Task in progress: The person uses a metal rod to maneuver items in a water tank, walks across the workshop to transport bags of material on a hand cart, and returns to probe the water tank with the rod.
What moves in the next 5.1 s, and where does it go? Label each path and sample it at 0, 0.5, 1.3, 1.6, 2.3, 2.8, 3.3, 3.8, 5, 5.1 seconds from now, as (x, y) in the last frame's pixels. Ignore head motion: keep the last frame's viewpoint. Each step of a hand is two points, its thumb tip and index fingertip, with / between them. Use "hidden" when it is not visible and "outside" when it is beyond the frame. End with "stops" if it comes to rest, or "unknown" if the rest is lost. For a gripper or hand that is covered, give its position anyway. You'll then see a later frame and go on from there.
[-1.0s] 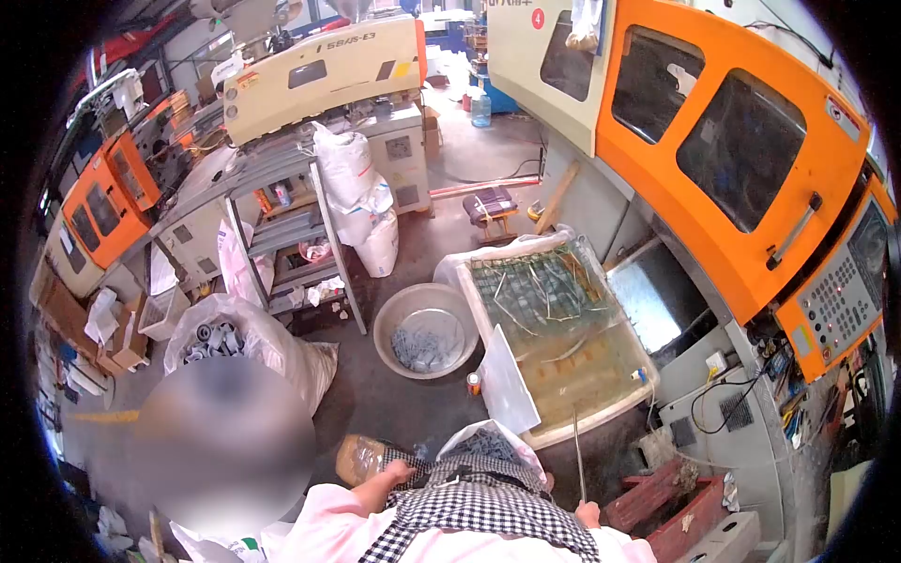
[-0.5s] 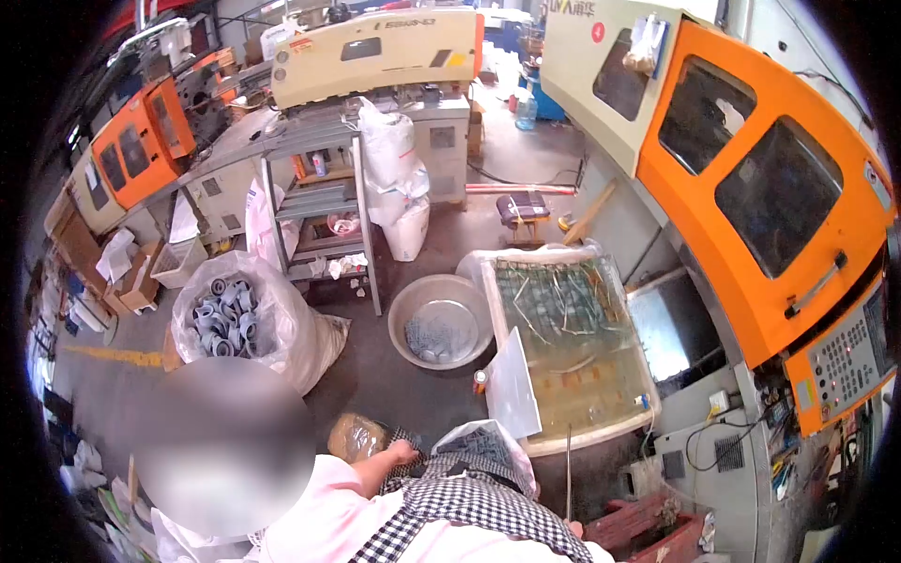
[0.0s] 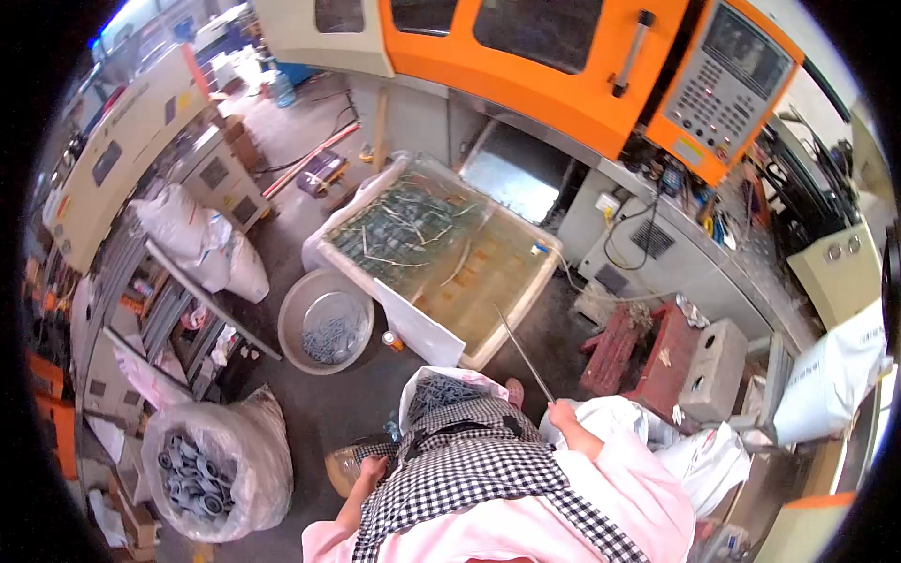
long metal rod: (524, 355) (529, 352) (529, 352) (530, 326) (535, 274) (525, 273) (521, 269) (501, 280) (510, 293) (510, 291)
grey plastic fitting with curved sprue: hidden hidden hidden (517, 232) (489, 248) (473, 247) (465, 248) (459, 254) (476, 248) (477, 248)
left hand: (386, 458)/(384, 463) (394, 451)/(389, 456) (394, 454)/(388, 460) (394, 456)/(392, 463) (417, 446)/(414, 453) (436, 446)/(433, 453) (430, 444)/(429, 451) (433, 456)/(430, 461) (439, 448)/(436, 453) (438, 450)/(436, 455)
right hand: (549, 402)/(554, 407) (548, 402)/(554, 407) (547, 403)/(552, 408) (549, 387)/(554, 392) (563, 333)/(568, 338) (566, 325)/(570, 328) (564, 326)/(569, 328) (535, 336)/(537, 335) (547, 367)/(548, 366) unknown

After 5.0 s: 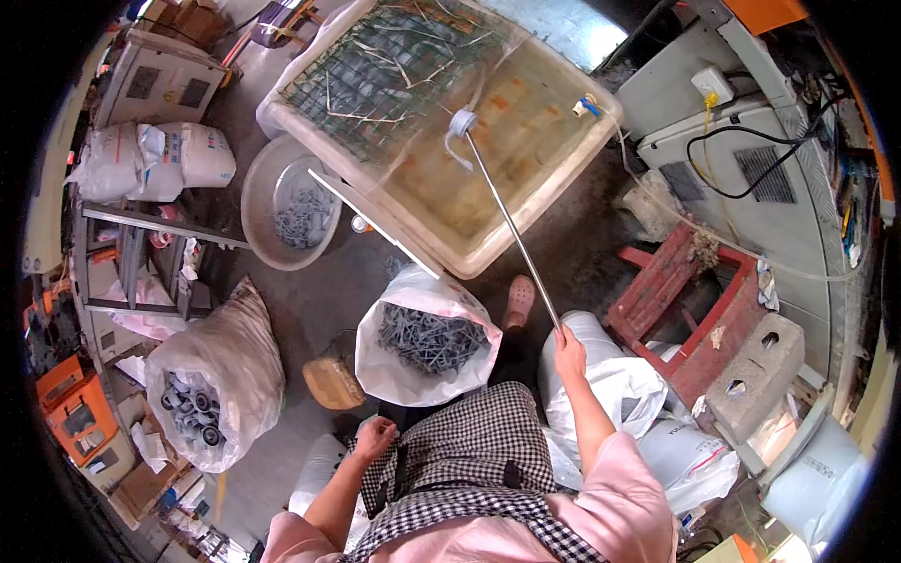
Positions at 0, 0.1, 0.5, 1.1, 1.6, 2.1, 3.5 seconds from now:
long metal rod: (512, 229) (514, 225) (519, 206) (479, 162) (460, 147) (503, 214) (442, 318)
left hand: (393, 427)/(392, 428) (394, 426)/(392, 426) (398, 422)/(395, 422) (413, 423)/(409, 423) (426, 416)/(424, 417) (411, 420)/(407, 419) (362, 422)/(359, 419)

